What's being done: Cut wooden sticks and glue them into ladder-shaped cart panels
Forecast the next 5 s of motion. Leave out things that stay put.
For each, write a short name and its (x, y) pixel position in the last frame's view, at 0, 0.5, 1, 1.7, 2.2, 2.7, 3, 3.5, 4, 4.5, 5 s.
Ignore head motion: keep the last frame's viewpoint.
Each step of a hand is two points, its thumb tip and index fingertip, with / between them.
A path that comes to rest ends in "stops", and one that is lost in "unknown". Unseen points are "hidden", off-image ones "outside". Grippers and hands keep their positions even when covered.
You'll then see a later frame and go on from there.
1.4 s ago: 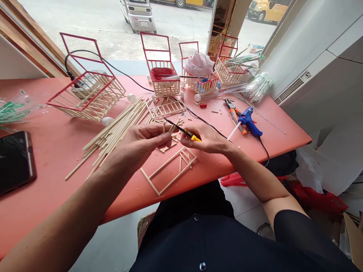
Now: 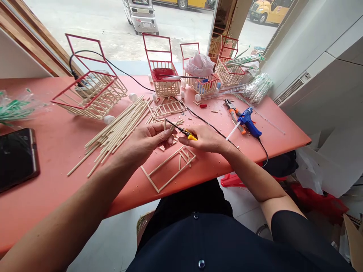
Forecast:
left hand: (180, 130)/(174, 138) (177, 127)/(170, 140) (169, 129)/(166, 136) (178, 126)/(171, 134) (175, 124)/(174, 131) (176, 126)/(174, 134) (176, 127)/(175, 134) (178, 126)/(173, 135) (178, 125)/(169, 136) (178, 121)/(175, 132) (179, 121)/(172, 135)
right hand: (172, 140)/(187, 141) (173, 139)/(183, 142) (164, 138)/(178, 145) (170, 139)/(182, 142) (170, 138)/(181, 140) (172, 138)/(179, 138) (172, 138)/(183, 139) (172, 137)/(185, 136) (170, 139)/(178, 138) (172, 139)/(179, 139) (172, 139)/(183, 139)

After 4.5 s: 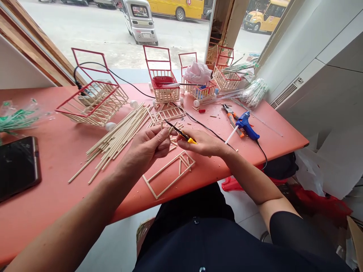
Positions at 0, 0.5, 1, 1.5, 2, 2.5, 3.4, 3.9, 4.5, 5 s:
yellow-handled wire cutters: (185, 137) (185, 137) (182, 138) (178, 135) (181, 145) (181, 145) (181, 134) (188, 122) stops
short wooden stick: (162, 126) (161, 126) (161, 127) hidden hidden hidden hidden (172, 135) stops
left hand: (177, 127)/(175, 137) (178, 127)/(172, 140) (177, 129)/(170, 140) (172, 125)/(159, 142) (169, 133)/(165, 149) (170, 132)/(165, 148) (161, 130)/(163, 136) (177, 137)/(176, 144) (174, 140)/(174, 145) (174, 140)/(177, 142)
right hand: (172, 144)/(178, 144) (171, 144)/(182, 143) (170, 144)/(183, 143) (174, 139)/(178, 140) (182, 149)/(182, 147) (182, 148)/(181, 147) (175, 140)/(182, 141) (174, 129)/(178, 130) (177, 132)/(179, 132) (170, 129)/(178, 133)

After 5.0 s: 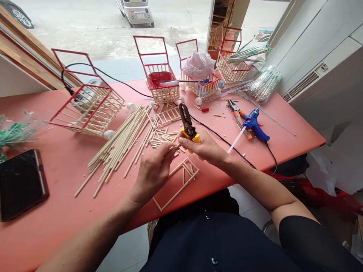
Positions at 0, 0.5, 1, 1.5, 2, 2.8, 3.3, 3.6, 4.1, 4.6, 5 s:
yellow-handled wire cutters: (189, 131) (187, 130) (183, 139) (181, 143) (182, 141) (180, 141) (188, 130) (186, 137) (190, 132) (243, 131) (244, 148)
short wooden stick: (175, 141) (173, 142) (157, 131) (156, 133) (157, 133) (157, 135) (156, 134) (158, 134) (145, 127) (167, 143) (175, 163)
short wooden stick: hidden hidden hidden hidden hidden (146, 134) (146, 134) (148, 134) (135, 130) hidden hidden
left hand: (175, 150)/(179, 150) (172, 146)/(173, 152) (156, 137)/(160, 139) (157, 138)/(160, 144) (158, 138)/(160, 145) (163, 136)/(162, 144) (163, 135)/(165, 142) (163, 134)/(167, 136) (155, 130)/(157, 128) (172, 143)/(168, 152) (178, 165)/(169, 173)
right hand: (171, 141)/(180, 141) (170, 132)/(175, 142) (167, 145)/(188, 148) (164, 149)/(185, 152) (166, 149)/(182, 156) (173, 141)/(178, 161) (176, 136)/(190, 137) (170, 143)/(186, 146) (175, 136)/(187, 142) (247, 125)/(220, 135) (251, 138)/(223, 141)

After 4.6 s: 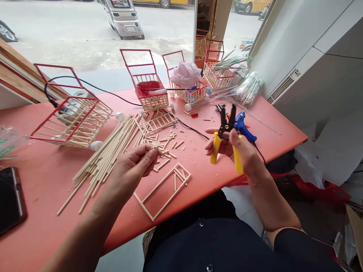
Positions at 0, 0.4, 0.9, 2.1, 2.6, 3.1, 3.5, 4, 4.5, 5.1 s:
yellow-handled wire cutters: (226, 132) (229, 148) (245, 158) (230, 162) (289, 153) (272, 124) (271, 125) (276, 129) stops
blue hot glue gun: (241, 124) (241, 124) (241, 124) (241, 124) (241, 124) (241, 124) (241, 124) (241, 124) (239, 124) (248, 120)
short wooden stick: (155, 149) (165, 169) hidden (192, 158) stops
left hand: (161, 149)/(158, 158) (168, 171)/(159, 180) (191, 161)/(194, 168) (216, 181)/(208, 199) (179, 206)/(175, 210) (151, 190)/(152, 180) (156, 183)/(156, 184) (156, 182)/(154, 179) (176, 177)/(174, 178) (179, 177)/(178, 180)
right hand: (229, 127)/(207, 137) (236, 139)/(212, 144) (254, 151)/(219, 155) (246, 173)/(206, 169) (287, 144)/(251, 145) (262, 127)/(276, 125) (271, 122)/(275, 117) (245, 132)/(247, 131) (238, 132)/(245, 128) (248, 127)/(249, 126)

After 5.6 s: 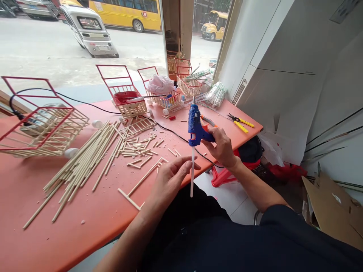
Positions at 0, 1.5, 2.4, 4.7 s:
blue hot glue gun: (195, 125) (192, 135) (192, 136) hidden
rectangular wooden stick frame: (144, 183) (144, 183) (144, 183) (151, 179)
left hand: (193, 159)/(197, 162) (200, 157)/(203, 167) (201, 151)/(204, 162) (145, 186)/(147, 172)
right hand: (200, 139)/(203, 135) (197, 145)/(190, 131) (195, 146)/(190, 133) unknown

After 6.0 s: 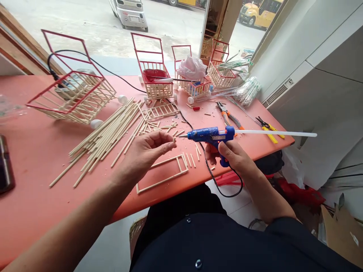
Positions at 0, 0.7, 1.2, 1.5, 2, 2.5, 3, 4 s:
blue hot glue gun: (213, 135) (211, 136) (208, 138) (208, 138) (207, 139) (209, 137) (210, 139) (206, 147)
small wooden rung stick: (175, 140) (171, 143) (171, 144) (171, 144) (171, 143) (171, 141) (170, 141) (158, 137)
left hand: (181, 145)/(173, 144) (175, 147)/(171, 146) (175, 147)/(171, 147) (175, 147)/(171, 147) (177, 147)/(172, 146) (179, 145)/(173, 145) (178, 143)/(172, 144) (154, 136)/(152, 139)
right hand: (217, 142)/(207, 155) (215, 143)/(212, 157) (211, 144)/(213, 158) (209, 145)/(212, 158) (210, 146)/(213, 159) (211, 146)/(214, 159) (212, 148)/(213, 159) (205, 161)/(202, 164)

